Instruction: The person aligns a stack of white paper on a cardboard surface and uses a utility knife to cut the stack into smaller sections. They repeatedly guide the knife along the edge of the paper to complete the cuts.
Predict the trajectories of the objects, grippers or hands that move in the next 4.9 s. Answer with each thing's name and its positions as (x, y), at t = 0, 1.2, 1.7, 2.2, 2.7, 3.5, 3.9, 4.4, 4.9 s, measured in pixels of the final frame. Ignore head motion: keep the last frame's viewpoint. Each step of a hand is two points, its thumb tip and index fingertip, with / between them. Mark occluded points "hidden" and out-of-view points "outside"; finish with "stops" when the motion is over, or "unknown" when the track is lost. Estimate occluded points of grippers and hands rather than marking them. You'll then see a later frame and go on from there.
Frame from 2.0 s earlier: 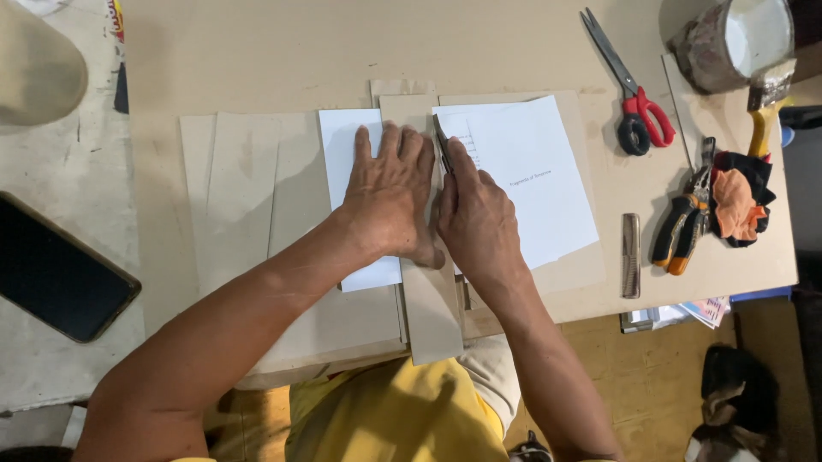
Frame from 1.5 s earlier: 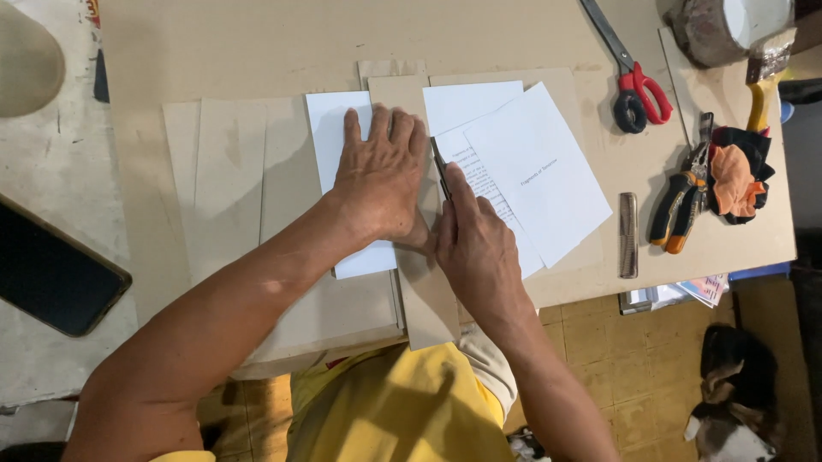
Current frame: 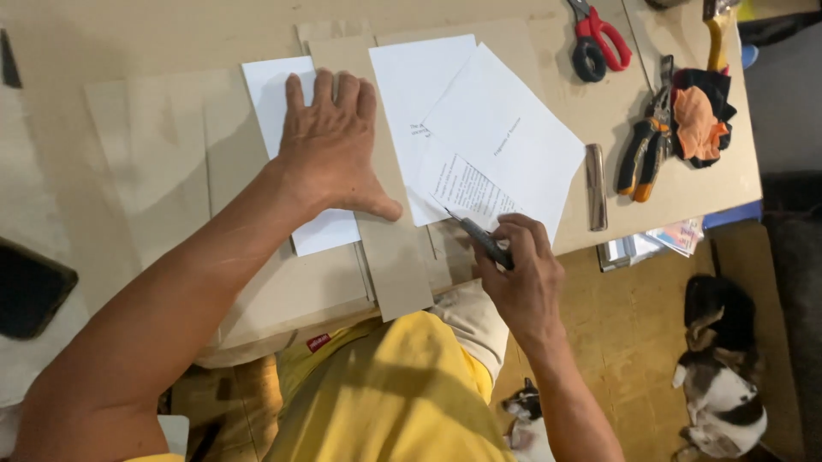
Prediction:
black utility knife: (482, 239) (383, 80) (378, 79) (381, 94) (403, 174) (447, 271) (398, 105) (378, 80) (376, 79)
left hand: (397, 218)/(362, 94) (374, 212)/(358, 94) (382, 212)/(362, 94) (387, 213)/(362, 92) (393, 213)/(363, 93) (395, 218)/(363, 90) (385, 220)/(360, 89) (376, 212)/(360, 92) (382, 212)/(363, 96)
right hand: (477, 245)/(500, 236) (394, 114)/(398, 75) (387, 109)/(384, 71) (395, 127)/(388, 88) (408, 205)/(409, 161) (451, 309)/(458, 264) (402, 138)/(411, 93) (387, 117)/(387, 73) (385, 116)/(381, 75)

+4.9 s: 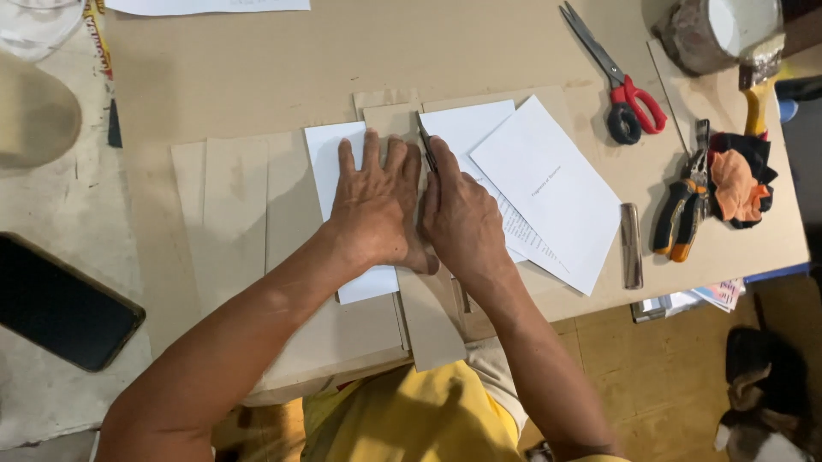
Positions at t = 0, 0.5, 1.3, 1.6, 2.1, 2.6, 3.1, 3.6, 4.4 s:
black utility knife: (428, 146) (436, 173) (462, 287) (469, 322) (469, 204) (431, 151) (428, 147) (438, 189) (467, 310)
left hand: (425, 266)/(412, 158) (401, 251)/(412, 152) (438, 275)/(413, 151) (436, 271)/(411, 154) (427, 273)/(411, 155) (422, 271)/(409, 151) (420, 269)/(409, 157) (397, 249)/(410, 149) (436, 267)/(409, 156)
right hand: (434, 179)/(432, 142) (446, 205)/(441, 169) (465, 330)/(467, 285) (470, 366)/(477, 319) (474, 234)/(481, 193) (438, 184)/(440, 146) (435, 179)/(434, 144) (449, 222)/(443, 188) (469, 352)/(471, 312)

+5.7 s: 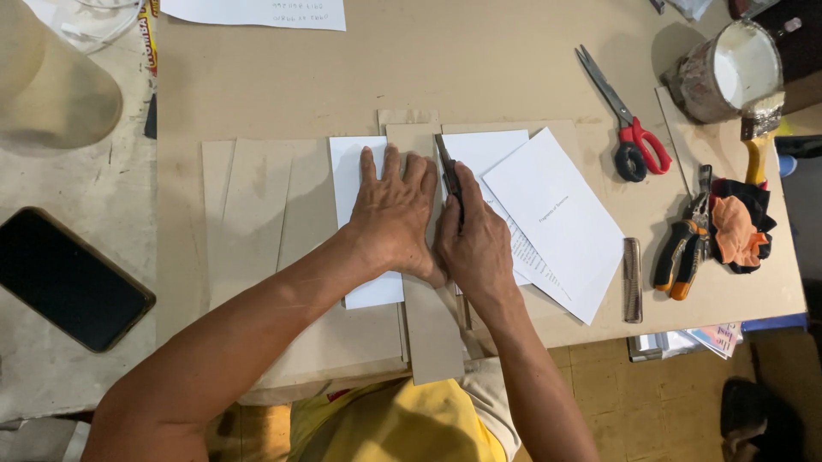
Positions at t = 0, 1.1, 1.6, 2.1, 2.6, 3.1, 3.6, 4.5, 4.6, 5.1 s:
black utility knife: (448, 169) (457, 233) (467, 307) (469, 342) (474, 205) (448, 168) (461, 165) (447, 165) stops
left hand: (425, 275)/(427, 168) (433, 282)/(428, 168) (439, 284)/(427, 168) (436, 284)/(425, 173) (436, 287)/(427, 171) (430, 282)/(427, 170) stops
right hand: (453, 200)/(456, 164) (463, 261)/(460, 227) (466, 350)/(473, 306) (470, 387)/(478, 342) (476, 230)/(485, 193) (453, 201)/(456, 166) (464, 199)/(471, 162) (452, 198)/(454, 161) (451, 200)/(453, 162) (449, 199)/(449, 166)

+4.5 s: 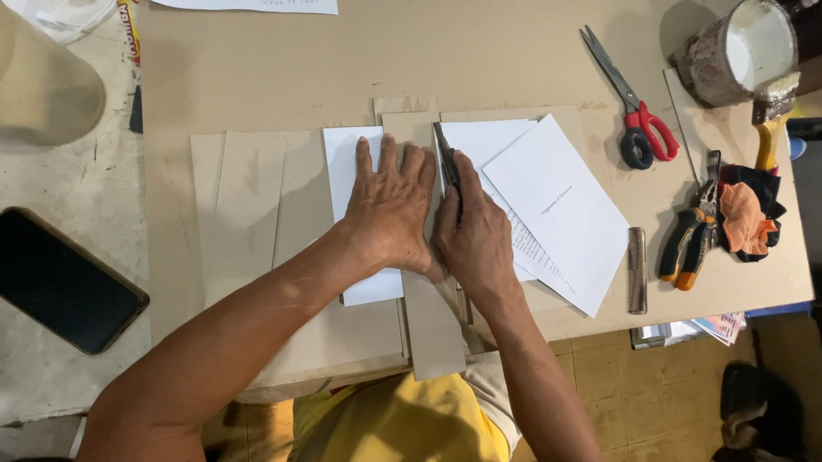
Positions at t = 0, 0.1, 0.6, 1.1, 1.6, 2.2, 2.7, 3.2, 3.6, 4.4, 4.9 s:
black utility knife: (447, 157) (446, 157) (444, 162) (457, 233) (466, 300) (469, 334) (508, 336) (514, 338) (501, 275) (446, 157) (447, 168)
right hand: (453, 191)/(454, 152) (452, 193)/(454, 154) (450, 192)/(449, 158) (455, 266)/(461, 227) (469, 342)/(472, 300) (466, 382)/(477, 336) (508, 374)/(523, 333) (514, 375)/(527, 337) (503, 314)/(516, 274) (451, 192)/(453, 152) (457, 201)/(455, 165)

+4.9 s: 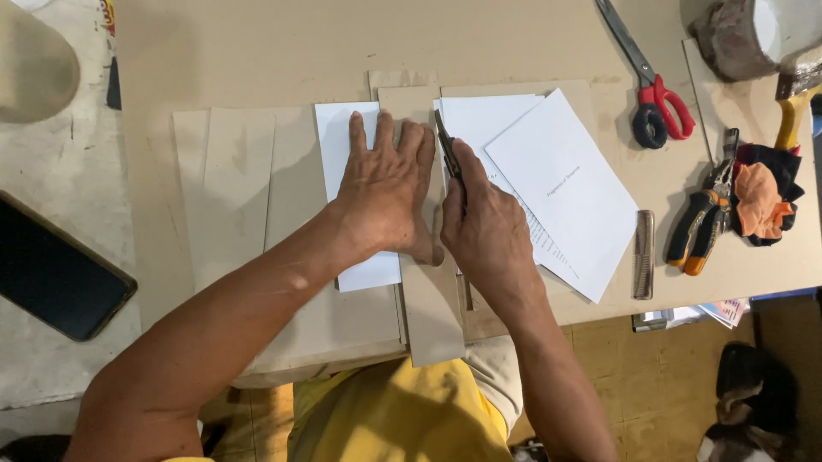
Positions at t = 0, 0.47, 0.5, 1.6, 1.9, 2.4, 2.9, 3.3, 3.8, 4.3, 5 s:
black utility knife: (448, 149) (458, 218) (459, 221) (470, 300) (471, 317) (505, 251) (451, 139) (445, 137) (451, 177) (467, 272) (469, 322)
left hand: (421, 255)/(424, 136) (436, 261)/(425, 140) (439, 261)/(425, 141) (441, 263)/(422, 143) (439, 264)/(423, 141) (438, 264)/(423, 151) (420, 254)/(426, 134) (420, 257)/(426, 135) (407, 240)/(425, 135) (440, 266)/(424, 140) (437, 265)/(422, 141)
right hand: (458, 183)/(457, 145) (463, 254)/(466, 210) (463, 261)/(469, 215) (478, 350)/(480, 304) (476, 372)/(480, 324) (503, 294)/(516, 250) (459, 179)/(460, 138) (452, 177)/(452, 140) (460, 215)/(457, 176) (466, 316)/(473, 273) (471, 372)/(480, 328)

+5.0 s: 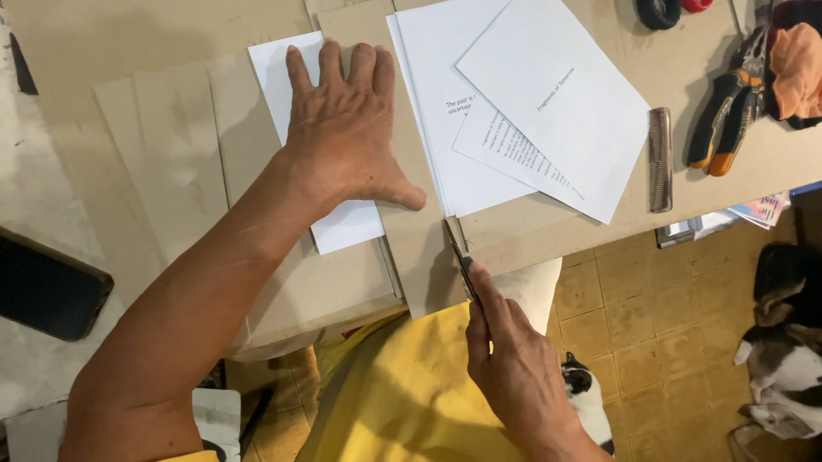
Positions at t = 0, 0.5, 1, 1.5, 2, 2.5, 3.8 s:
black utility knife: (464, 263) (441, 101) (401, 55) (404, 73) (432, 157) (456, 232) (409, 62)
left hand: (420, 207)/(380, 65) (410, 207)/(382, 64) (394, 197)/(378, 60) (401, 200)/(379, 64) (423, 206)/(382, 67) (424, 206)/(382, 63) (409, 208)/(382, 63)
right hand: (472, 315)/(475, 268) (451, 143)/(455, 88) (416, 101)/(413, 51) (422, 115)/(412, 68) (441, 201)/(438, 151) (464, 281)/(464, 232) (425, 112)/(420, 59)

